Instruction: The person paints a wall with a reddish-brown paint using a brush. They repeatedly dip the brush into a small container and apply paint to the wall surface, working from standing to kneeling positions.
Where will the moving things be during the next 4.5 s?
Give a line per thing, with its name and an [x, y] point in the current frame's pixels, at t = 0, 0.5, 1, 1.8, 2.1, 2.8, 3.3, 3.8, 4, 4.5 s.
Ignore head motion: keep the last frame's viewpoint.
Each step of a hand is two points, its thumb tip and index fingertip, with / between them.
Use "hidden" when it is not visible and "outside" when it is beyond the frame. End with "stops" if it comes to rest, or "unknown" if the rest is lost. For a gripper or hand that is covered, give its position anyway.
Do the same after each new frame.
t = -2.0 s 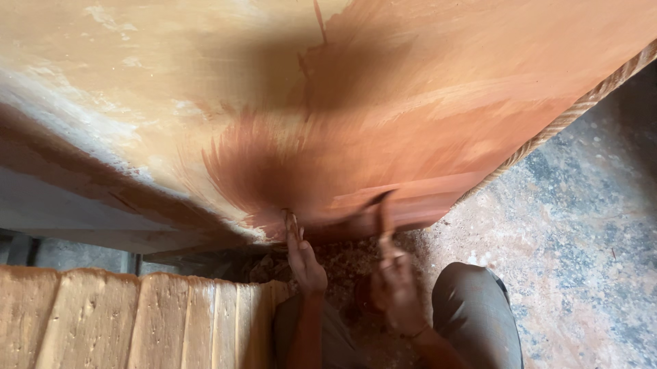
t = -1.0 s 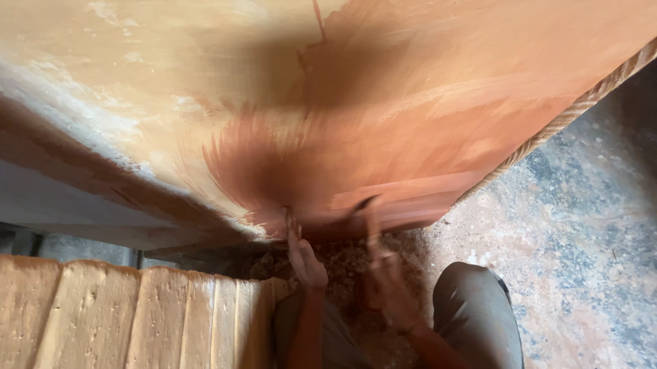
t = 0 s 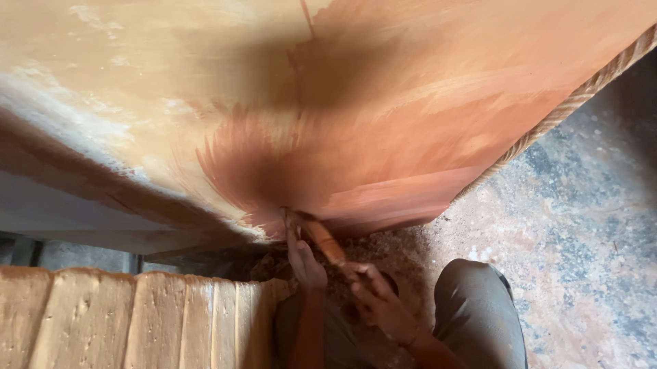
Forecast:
wide flat paintbrush with wooden handle: [326, 244] [493, 210] [331, 238] [429, 198] [349, 223] [438, 188] [491, 166] [413, 187] [347, 217] [594, 157]
right hand: [359, 283]/[351, 269] [496, 247]/[492, 239] [362, 280]/[349, 263] [428, 248]/[426, 225] [376, 267]/[362, 246] [436, 241]/[430, 221] [498, 228]/[487, 205] [410, 245]/[405, 227] [378, 255]/[363, 230] [567, 213]/[555, 216]

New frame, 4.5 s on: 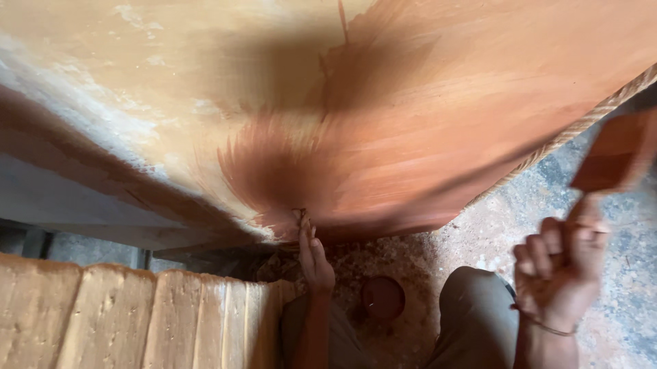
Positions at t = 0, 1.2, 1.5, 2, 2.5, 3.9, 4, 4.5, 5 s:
wide flat paintbrush with wooden handle: [608, 164] [383, 227] [413, 219] [421, 220] [444, 224] [373, 238] [401, 232] [424, 218] [409, 232]
right hand: [579, 221]/[566, 223] [400, 268]/[392, 254] [434, 254]/[428, 240] [417, 254]/[412, 247] [443, 249]/[444, 242] [388, 274]/[390, 261] [405, 264]/[406, 250] [415, 259]/[419, 239] [410, 252]/[408, 250]

